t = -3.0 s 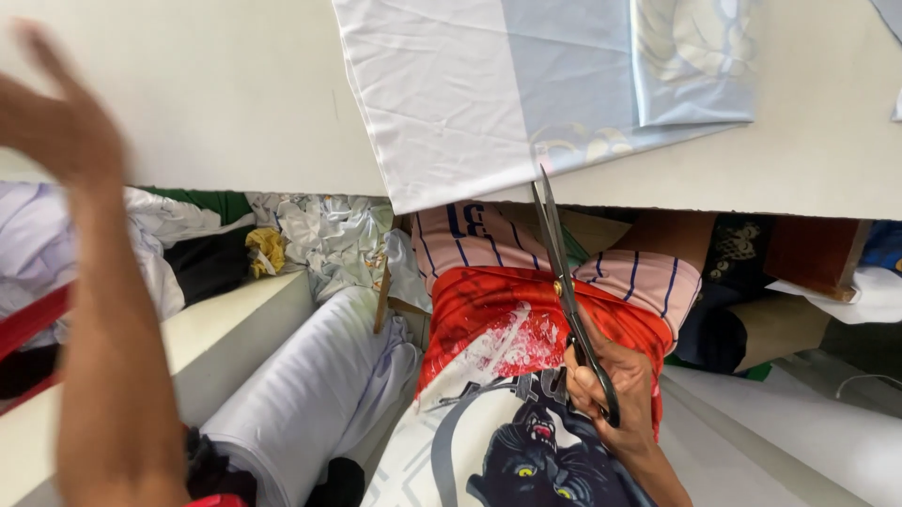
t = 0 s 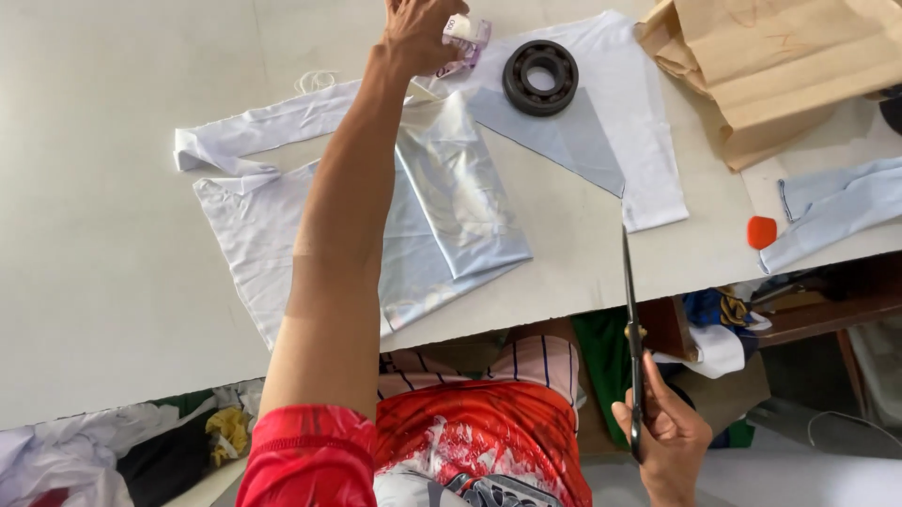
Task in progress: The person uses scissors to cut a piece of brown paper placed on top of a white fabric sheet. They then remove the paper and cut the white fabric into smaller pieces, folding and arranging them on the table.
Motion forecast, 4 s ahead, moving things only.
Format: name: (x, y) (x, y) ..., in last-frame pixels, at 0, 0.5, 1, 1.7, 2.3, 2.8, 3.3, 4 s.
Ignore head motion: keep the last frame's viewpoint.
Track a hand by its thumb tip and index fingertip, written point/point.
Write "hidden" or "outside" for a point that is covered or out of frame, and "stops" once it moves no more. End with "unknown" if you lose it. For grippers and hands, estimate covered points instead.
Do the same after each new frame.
black tailor's scissors: (634, 332) (695, 352) (829, 470) (628, 393) (456, 408) (435, 375) (437, 376) (427, 356)
small pink and white packet: (465, 38) (640, 157) (848, 299) hidden hidden hidden hidden hidden
left hand: (460, 47)/(467, 6) outside (826, 302)/(808, 299) (543, 435)/(550, 428) (314, 312)/(282, 283) (328, 339)/(284, 276) stops
right hand: (621, 406)/(656, 356) (665, 406)/(697, 364) (765, 502)/(812, 489) (624, 451)/(628, 407) (480, 483)/(475, 420) (453, 448)/(453, 389) (454, 451)/(453, 393) (445, 424)/(443, 371)

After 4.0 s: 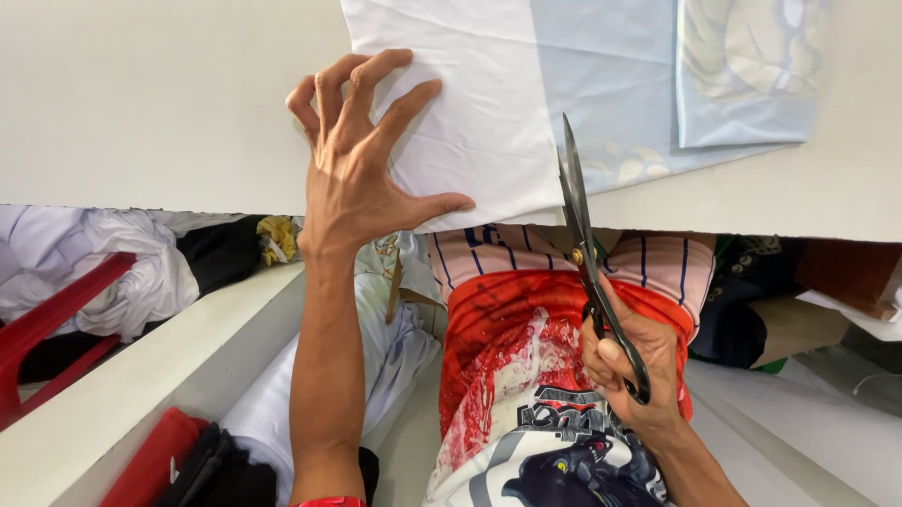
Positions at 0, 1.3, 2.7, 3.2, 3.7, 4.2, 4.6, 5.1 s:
black tailor's scissors: (584, 256) (573, 213) (563, 148) (561, 129) (552, 114) (546, 94) (544, 65) (544, 54)
left hand: (484, 203)/(436, 89) (481, 212)/(430, 95) (465, 184)/(424, 95) (466, 186)/(424, 95) (464, 189)/(423, 96) stops
right hand: (598, 346)/(598, 279) (595, 301)/(591, 237) (584, 239)/(584, 177) (589, 218)/(577, 158) (579, 207)/(571, 146) (565, 187)/(571, 123) (576, 153)/(557, 107) (581, 142)/(551, 104)

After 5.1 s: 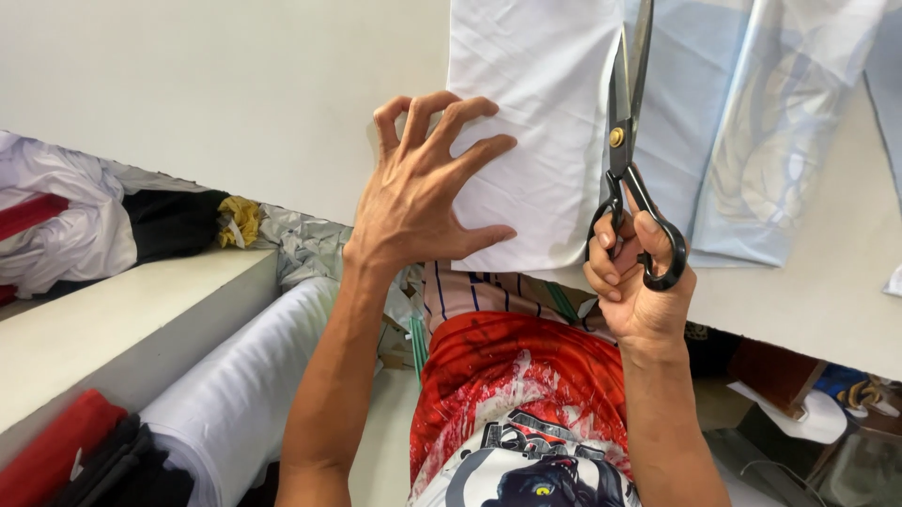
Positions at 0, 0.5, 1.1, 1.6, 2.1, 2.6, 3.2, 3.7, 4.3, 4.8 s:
black tailor's scissors: (620, 138) (613, 127) (625, 90) (626, 86) (840, 333) outside outside outside outside outside
white fabric offcut: (536, 127) (536, 127) (536, 127) (531, 124) outside (337, 243) (416, 265) hidden hidden hidden
left hand: (515, 233)/(509, 143) (514, 231)/(509, 142) (506, 236)/(504, 143) (509, 224)/(508, 130) outside (373, 302)/(344, 287) (410, 292)/(376, 253) (459, 341)/(469, 311) outside (551, 80)/(541, 70)
right hand: (640, 220)/(608, 178) (620, 206)/(628, 153) (636, 171)/(625, 131) (628, 174)/(640, 117) (773, 410)/(844, 367) (901, 385)/outside outside (892, 330)/outside (870, 294)/(875, 302) (826, 248)/(818, 270)

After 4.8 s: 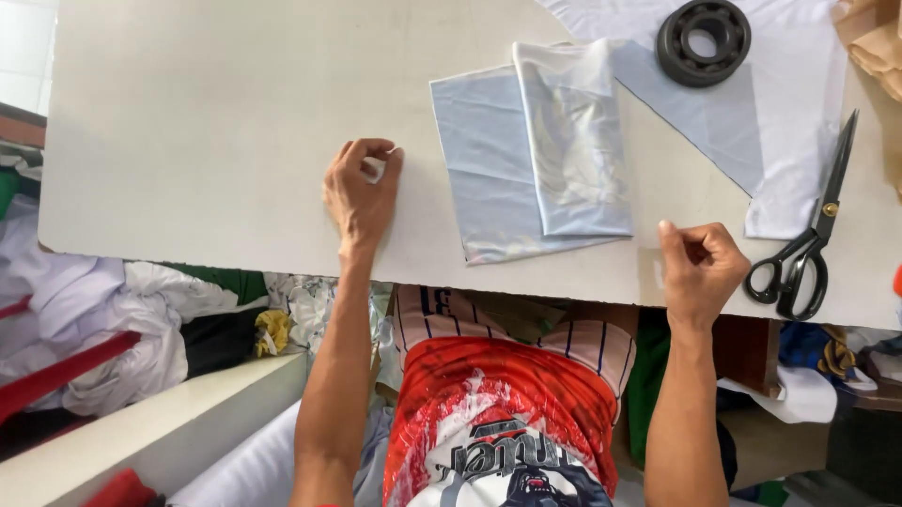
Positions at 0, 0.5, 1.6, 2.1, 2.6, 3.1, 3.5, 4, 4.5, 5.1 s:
light blue printed fabric panel: (531, 152) (508, 159) (482, 188) (480, 190) (496, 196) (459, 209) (461, 209) (461, 224) (479, 191) (484, 187)
left hand: (402, 158)/(394, 154) (459, 221)/(441, 174) (334, 233)/(327, 186) (319, 234)/(312, 187) (303, 240)/(285, 199) (266, 292)/(261, 271) (249, 272)/(251, 271) (218, 281)/(228, 270) (235, 127)/(236, 142) (250, 223)/(246, 194)
right hand: (657, 223)/(666, 243) (536, 201)/(554, 202) (677, 230)/(678, 237) (514, 216)/(543, 209) (773, 276)/(786, 273) (669, 311)/(674, 287) (681, 303)/(679, 307) (738, 312)/(732, 303) (716, 193)/(721, 191) (652, 270)/(661, 249)

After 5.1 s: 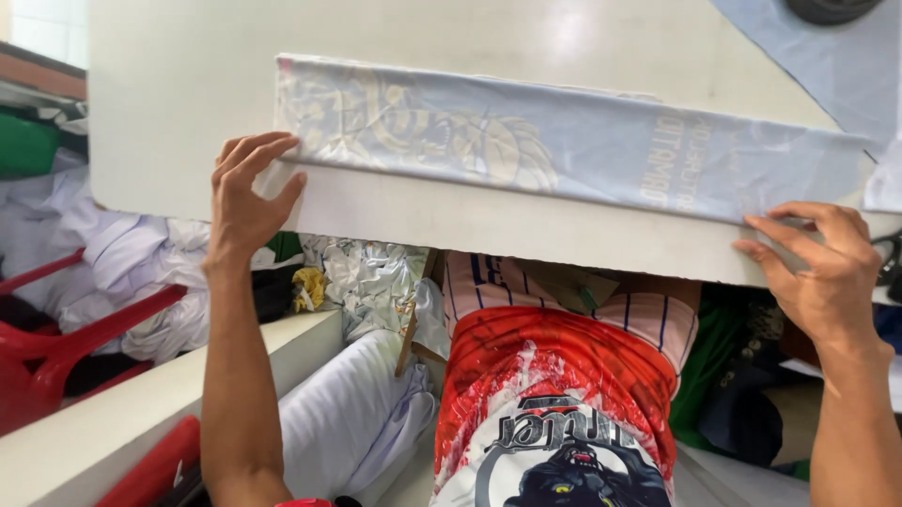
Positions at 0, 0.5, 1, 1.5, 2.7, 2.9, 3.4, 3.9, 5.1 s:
light blue printed fabric panel: (557, 141) (561, 169) (534, 181) (570, 185) (772, 428) (838, 467) outside outside outside
black metal ball bearing: (834, 7) (834, 7) (834, 7) (834, 7) (834, 7) (834, 7) (834, 7) (834, 7) outside
left hand: (302, 176)/(298, 144) (294, 175)/(295, 168) (282, 140)/(281, 132) (402, 198)/(412, 129) (682, 401)/(721, 364) (747, 453)/(826, 360) (751, 430)/(762, 412) outside (734, 12)/outside
right hand: (739, 238)/(753, 215) (755, 231)/(761, 233) (781, 187)/(781, 182) (577, 248)/(616, 156) (793, 425)/(825, 405) (882, 462)/(900, 439) outside outside outside

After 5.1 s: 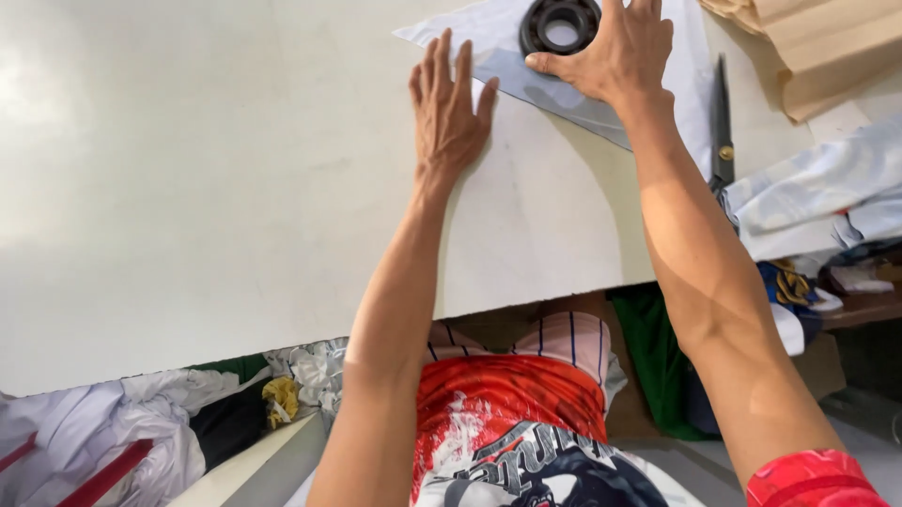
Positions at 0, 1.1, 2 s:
black metal ball bearing: (560, 31) outside hidden
left hand: (493, 84)/(467, 44) (504, 83)/(481, 37) (489, 111)/(469, 70)
right hand: (531, 62)/outside outside (692, 223)/(722, 197)

